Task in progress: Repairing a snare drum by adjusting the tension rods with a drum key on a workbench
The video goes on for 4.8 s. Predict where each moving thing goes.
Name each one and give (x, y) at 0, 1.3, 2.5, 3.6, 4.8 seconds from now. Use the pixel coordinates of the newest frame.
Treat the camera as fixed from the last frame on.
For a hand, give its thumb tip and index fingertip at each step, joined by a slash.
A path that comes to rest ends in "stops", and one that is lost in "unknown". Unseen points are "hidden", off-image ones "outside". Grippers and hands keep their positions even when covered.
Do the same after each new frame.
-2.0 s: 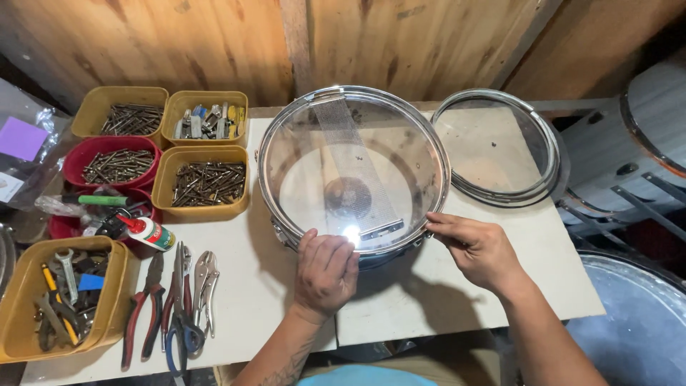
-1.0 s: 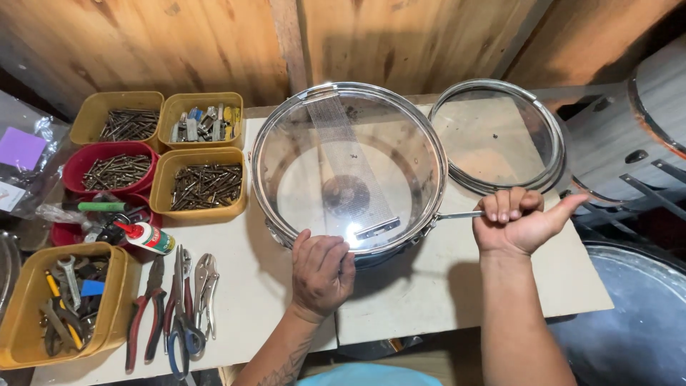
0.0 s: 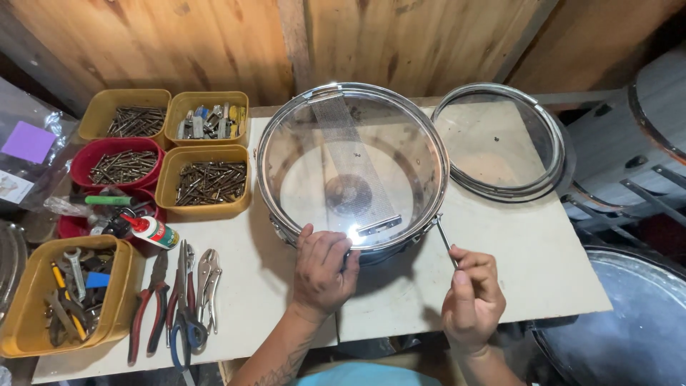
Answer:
clear-headed snare drum: (353, 173) (351, 177) (366, 192) stops
slim metal wrench: (450, 251) (462, 256) (513, 229) stops
left hand: (356, 250)/(351, 246) (333, 259)/(306, 245) (406, 280)/(369, 283) stops
right hand: (461, 276)/(458, 282) (480, 303)/(478, 280) (538, 254)/(541, 243) stops

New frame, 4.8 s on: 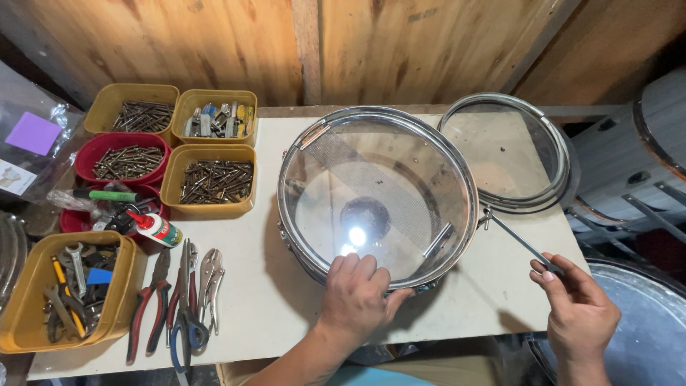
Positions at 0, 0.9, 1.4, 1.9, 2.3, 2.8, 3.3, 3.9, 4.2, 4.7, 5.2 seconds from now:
slim metal wrench: (522, 241) (523, 242) (523, 242) (523, 242) (523, 242) (523, 241) (523, 241) (524, 241) (524, 241) (508, 252) (474, 239)
right hand: (546, 271)/(551, 259) (545, 272)/(552, 258) (545, 271)/(551, 259) (546, 271)/(551, 259) (546, 272)/(552, 259) (545, 272)/(552, 259) (546, 272)/(552, 259) (545, 272)/(553, 259) (544, 272)/(553, 258) (516, 292)/(526, 273) (446, 267)/(462, 249)

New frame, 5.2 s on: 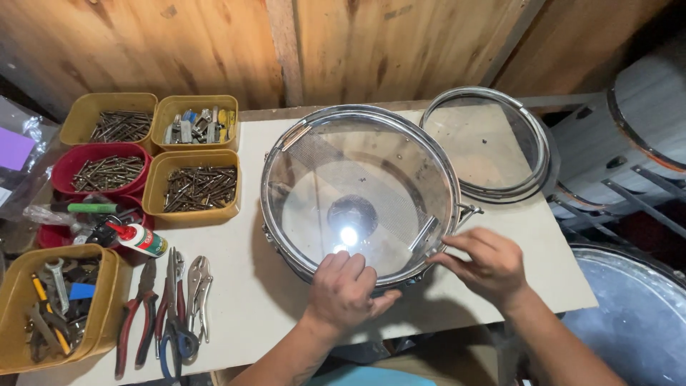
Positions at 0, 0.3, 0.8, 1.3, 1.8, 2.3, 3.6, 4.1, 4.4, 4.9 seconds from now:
slim metal wrench: (454, 231) (415, 184) (466, 180) (498, 200) (498, 235) (446, 222) (505, 218) (498, 237) (489, 223) (472, 212)
left hand: (404, 287)/(361, 287) (401, 287)/(361, 285) (398, 286)/(357, 285) (399, 288)/(360, 280) (402, 285)/(362, 280) (405, 286)/(363, 283) (403, 287)/(362, 278) (404, 285)/(362, 276) (401, 291)/(369, 270) (347, 179)/(365, 170)
right hand: (429, 259)/(444, 241) (401, 193)/(415, 177) (457, 144)/(460, 143) (529, 182)/(525, 192) (516, 273)/(524, 257) (418, 247)/(430, 234) (537, 211)/(538, 232) (517, 249)/(526, 272) (479, 236)/(491, 210) (473, 229)/(472, 205)

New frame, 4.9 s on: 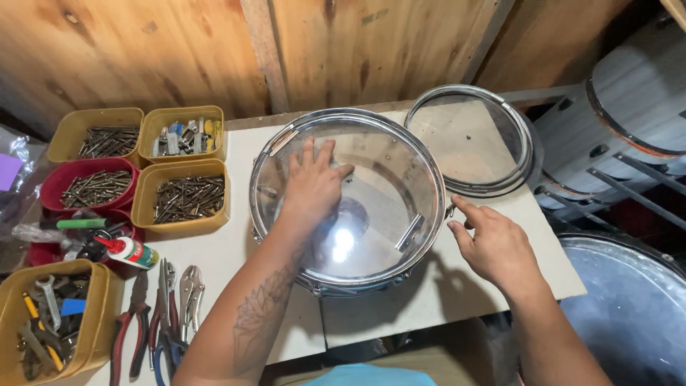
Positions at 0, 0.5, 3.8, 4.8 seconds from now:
clear-headed snare drum: (347, 200) (347, 200) (348, 199) (323, 198)
slim metal wrench: (454, 207) (453, 209) hidden (457, 245)
small metal drum key: hidden hidden (358, 247) (429, 235)
left hand: (331, 182)/(348, 173) (279, 236)/(294, 230) (307, 278)/(288, 244) (373, 279)/(332, 290)
right hand: (456, 224)/(454, 201) (450, 224)/(454, 200) (377, 246)/(384, 213) (434, 241)/(431, 232)

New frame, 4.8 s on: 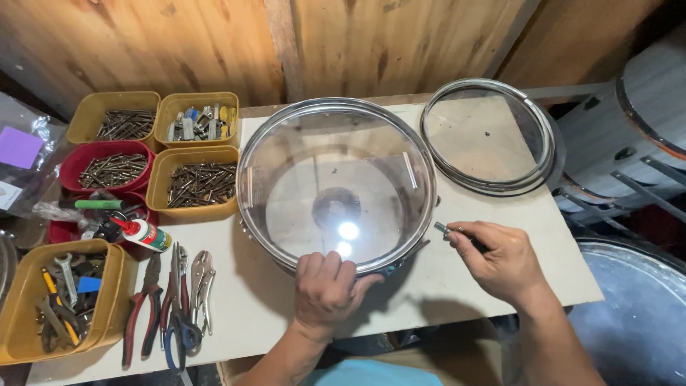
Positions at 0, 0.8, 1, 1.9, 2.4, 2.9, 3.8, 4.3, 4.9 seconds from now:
slim metal wrench: (474, 242) (383, 317) (398, 311) (420, 301) (419, 301) (420, 300) (422, 300) (421, 300) (369, 330)
small metal drum key: (445, 231) (363, 318) (378, 312) (400, 293) (401, 292) (401, 292) (402, 292) (401, 291) (371, 319)
left hand: (384, 273)/(343, 281) (346, 316)/(332, 305) (332, 279)/(316, 270) (382, 274)/(358, 213) (384, 274)/(360, 208) (382, 275)/(360, 215) (382, 272)/(358, 231) (382, 272)/(359, 232) (373, 344)/(362, 331)
right hand: (450, 237)/(447, 228) (367, 318)/(364, 316) (383, 308)/(385, 315) (405, 288)/(407, 295) (405, 286)/(405, 293) (406, 287)/(408, 293) (406, 284)/(408, 292) (405, 283)/(406, 291) (381, 312)/(371, 313)

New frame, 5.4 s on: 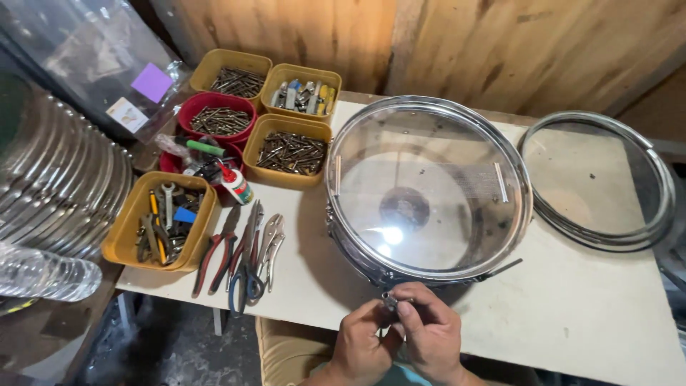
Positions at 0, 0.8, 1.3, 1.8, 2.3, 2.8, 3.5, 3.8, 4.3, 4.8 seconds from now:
slim metal wrench: (388, 313) (333, 288) (369, 311) (380, 311) (375, 311) (364, 283) (349, 245) (365, 251) (374, 257) (380, 259)
small metal drum key: (391, 302) (386, 301) (395, 319) (409, 317) (537, 293) hidden hidden hidden hidden hidden
left hand: (400, 321)/(401, 320) (352, 299)/(348, 284) (385, 321)/(388, 313) (395, 325)/(398, 314) (390, 316)/(391, 304) (373, 262)/(358, 233) (380, 260)/(358, 235) (397, 264)/(372, 243) (407, 268)/(378, 247) (416, 268)/(386, 249)
right hand: (402, 306)/(395, 298) (396, 301)/(393, 295) (400, 321)/(396, 308) (415, 321)/(411, 307) (523, 299)/(518, 296) (499, 276)/(517, 261) (493, 276)/(515, 261) (511, 267)/(533, 243) (519, 269)/(555, 266) (519, 263)/(541, 261)

